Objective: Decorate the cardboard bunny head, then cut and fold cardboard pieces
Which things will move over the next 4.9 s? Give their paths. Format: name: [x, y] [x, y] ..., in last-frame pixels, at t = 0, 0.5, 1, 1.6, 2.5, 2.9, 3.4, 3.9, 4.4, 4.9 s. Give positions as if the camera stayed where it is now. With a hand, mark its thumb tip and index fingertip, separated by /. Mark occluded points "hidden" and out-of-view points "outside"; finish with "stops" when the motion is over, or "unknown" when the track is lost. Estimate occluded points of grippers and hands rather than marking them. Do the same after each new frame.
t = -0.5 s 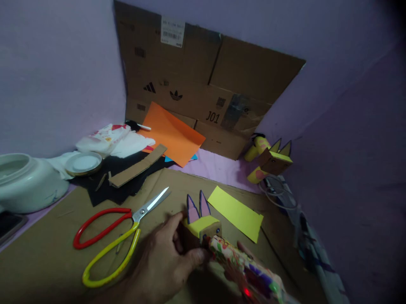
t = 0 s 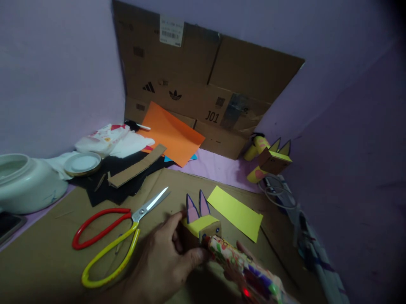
cardboard bunny head with pink ears: [202, 229] [206, 238] [206, 240] [205, 239] [205, 239] [204, 238] [203, 238] [209, 244] [207, 249] [207, 252]
colorful patterned glue gun: hidden [266, 232] [245, 213] stops
left hand: [204, 250]/[194, 218] [203, 246]/[199, 222] [203, 243]/[197, 222] [205, 251]/[201, 229] [205, 253]/[202, 234] [206, 254]/[202, 233] [207, 255]/[203, 234] [205, 250]/[206, 220] [199, 259]/[206, 230] [199, 261]/[202, 230]

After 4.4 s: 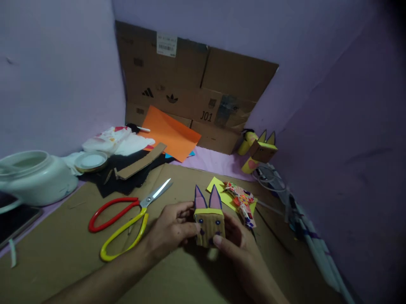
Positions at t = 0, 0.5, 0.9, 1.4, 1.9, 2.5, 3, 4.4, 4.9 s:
left hand: [203, 228]/[207, 208] [203, 230]/[203, 209] [205, 228]/[203, 209] [205, 230]/[203, 210] [205, 229]/[203, 210] [206, 227]/[204, 208] [207, 229]/[203, 209] [212, 243]/[208, 212] [205, 228]/[201, 202]
right hand: [214, 236]/[212, 212] [215, 244]/[212, 212] [213, 242]/[212, 212] [213, 247]/[213, 212] [214, 245]/[213, 212] [217, 244]/[212, 212] [216, 245]/[212, 213] [212, 230]/[231, 194] [219, 235]/[222, 203]

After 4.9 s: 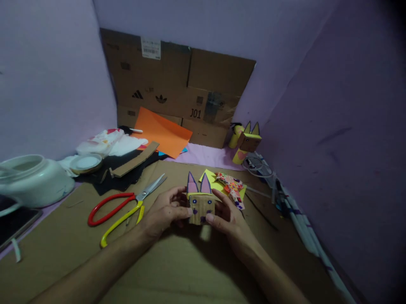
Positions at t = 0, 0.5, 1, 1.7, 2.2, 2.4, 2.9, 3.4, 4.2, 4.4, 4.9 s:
left hand: [195, 211]/[193, 191] [184, 196]/[178, 199] [199, 215]/[193, 188] [201, 218]/[194, 191] [204, 222]/[196, 193] [201, 218]/[195, 192] [204, 220]/[197, 194] [201, 217]/[198, 192] [195, 215]/[195, 192] stops
right hand: [208, 215]/[212, 191] [212, 212]/[215, 190] [207, 221]/[210, 191] [212, 212]/[217, 207] [211, 212]/[218, 210] [214, 212]/[217, 209] [222, 205]/[220, 211] [206, 221]/[205, 198] [204, 226]/[209, 197] stops

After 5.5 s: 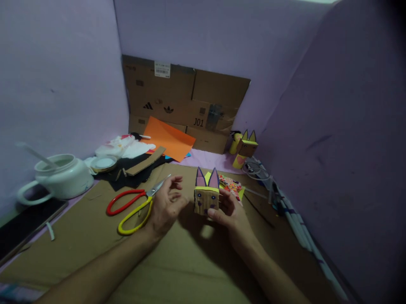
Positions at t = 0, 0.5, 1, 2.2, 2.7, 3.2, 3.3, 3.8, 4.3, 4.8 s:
left hand: [188, 195]/[183, 179] [192, 199]/[196, 202] [190, 200]/[194, 205] [185, 184]/[186, 197] [201, 203]/[199, 186] [200, 204]/[197, 186] [201, 203]/[196, 186] [204, 206]/[203, 190] [202, 204]/[198, 187] [202, 201]/[197, 186]
right hand: [208, 210]/[216, 191] [204, 211]/[218, 193] [203, 214]/[218, 193] [212, 206]/[208, 192] [213, 208]/[208, 188] [212, 211]/[207, 187] [213, 210]/[208, 188] [217, 204]/[206, 189] [213, 211]/[206, 187] [213, 208]/[206, 187]

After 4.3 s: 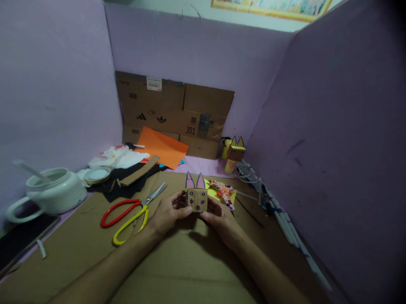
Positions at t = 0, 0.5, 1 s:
left hand: [195, 209]/[192, 193] [194, 206]/[191, 192] [192, 202]/[190, 192]

